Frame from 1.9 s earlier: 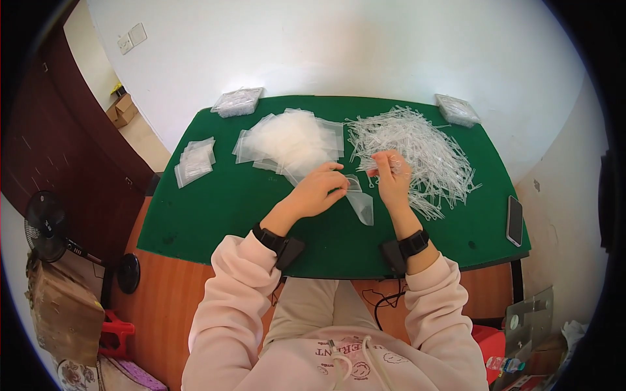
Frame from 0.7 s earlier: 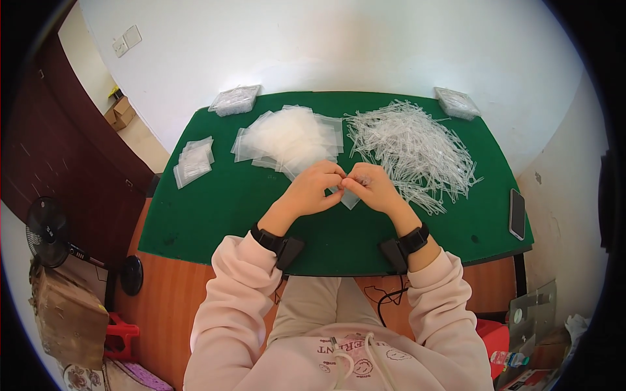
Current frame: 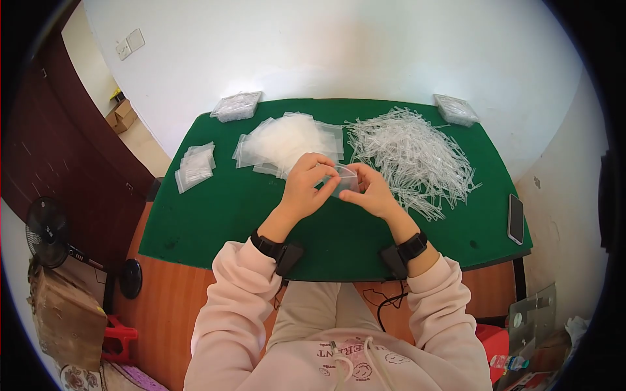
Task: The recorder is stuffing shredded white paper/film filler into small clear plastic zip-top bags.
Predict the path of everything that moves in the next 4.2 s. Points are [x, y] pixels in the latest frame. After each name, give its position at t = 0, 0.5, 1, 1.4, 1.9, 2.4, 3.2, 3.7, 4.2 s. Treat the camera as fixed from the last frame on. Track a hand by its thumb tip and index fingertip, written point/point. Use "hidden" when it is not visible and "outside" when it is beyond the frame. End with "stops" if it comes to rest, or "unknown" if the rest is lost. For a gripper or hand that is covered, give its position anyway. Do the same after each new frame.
small clear zip-top bag: [343, 182] [340, 178] [342, 185] [341, 184] [338, 183] [341, 186] [340, 217] [342, 219] [345, 200]
small bunch of translucent white plastic strips: [348, 183] [343, 182] [341, 189] [339, 191] [338, 192] [340, 195] [337, 221] [340, 222] [342, 205]
left hand: [335, 180]/[333, 175] [331, 171]/[329, 166] [341, 183]/[341, 184] [339, 183]/[338, 181] [339, 181]/[338, 180] [341, 186]/[340, 184] [337, 187]/[335, 185] [338, 192]/[336, 194] [326, 182]/[325, 185]
right hand: [343, 192]/[346, 171] [341, 190]/[341, 189] [340, 194]/[345, 194] [347, 184]/[346, 183] [349, 181]/[349, 182] [348, 181]/[349, 182] [346, 187]/[349, 190] [346, 188]/[349, 190] [356, 176]/[359, 179]

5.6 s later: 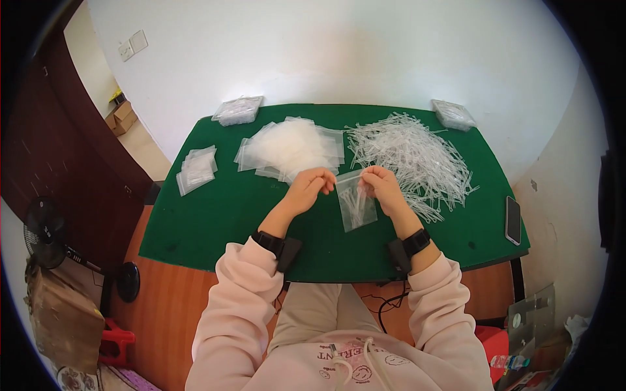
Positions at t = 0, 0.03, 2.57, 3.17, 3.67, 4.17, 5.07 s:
small clear zip-top bag: [356, 200] [354, 200] [340, 203] [339, 207] [339, 210] [339, 213] [345, 211]
small bunch of translucent white plastic strips: [355, 204] [353, 204] [338, 208] [337, 212] [337, 215] [338, 218] [344, 215]
left hand: [329, 189]/[333, 184] [328, 189]/[333, 183] [114, 382]/[34, 300] [168, 344]/[96, 257] [190, 305]/[142, 250] [239, 260]/[199, 215] [341, 186]/[337, 185]
right hand: [361, 178]/[359, 180] [362, 177]/[359, 179] [350, 180]/[350, 184] [347, 179]/[347, 185] unknown

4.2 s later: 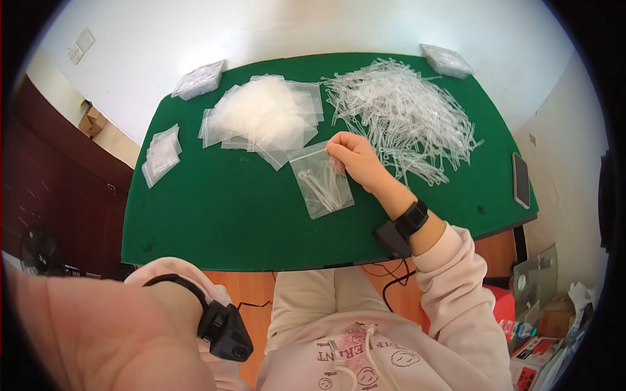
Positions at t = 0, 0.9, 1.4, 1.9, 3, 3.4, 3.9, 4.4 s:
small clear zip-top bag: [322, 180] [329, 176] [326, 186] [335, 190] [328, 181] [325, 190] [326, 193] [335, 171]
small bunch of translucent white plastic strips: [321, 187] [328, 181] [326, 191] [334, 195] [329, 185] [324, 194] [324, 197] [334, 179]
left hand: [156, 323]/[77, 284] [321, 147]/[316, 146] [321, 160]/[317, 159] [315, 159]/[311, 159] [319, 153]/[324, 147] [321, 163]/[319, 166] [318, 160]/[316, 166] [307, 151]/[305, 156]
right hand: [327, 145]/[328, 150] [331, 139]/[332, 144] [328, 153]/[330, 156] [326, 158]/[329, 156] [334, 143]/[331, 146] [331, 141]/[330, 145] [324, 154]/[327, 157] [343, 134]/[344, 139]

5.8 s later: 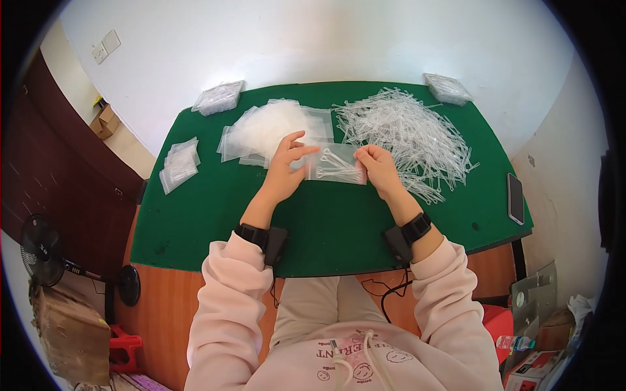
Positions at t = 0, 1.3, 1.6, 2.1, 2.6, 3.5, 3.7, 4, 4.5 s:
small clear zip-top bag: [336, 163] [324, 160] [290, 154] [176, 176] [179, 181] stops
small bunch of translucent white plastic strips: [338, 166] [327, 160] [291, 155] [177, 177] [180, 182] stops
left hand: [311, 161]/[315, 147] [302, 153]/[305, 150] [277, 144]/[282, 146] [161, 175]/[161, 172] [254, 153]/[240, 132] [290, 175]/[284, 154] [305, 165]/[298, 142] [312, 159]/[308, 143] [311, 160]/[309, 146]
right hand: [358, 151]/[355, 157] [354, 150]/[348, 152] [361, 149]/[355, 145] [346, 156]/[340, 159] [353, 158]/[356, 150] [375, 154]/[391, 136] [371, 156]/[385, 138] [368, 159]/[381, 145] [364, 169]/[376, 156]

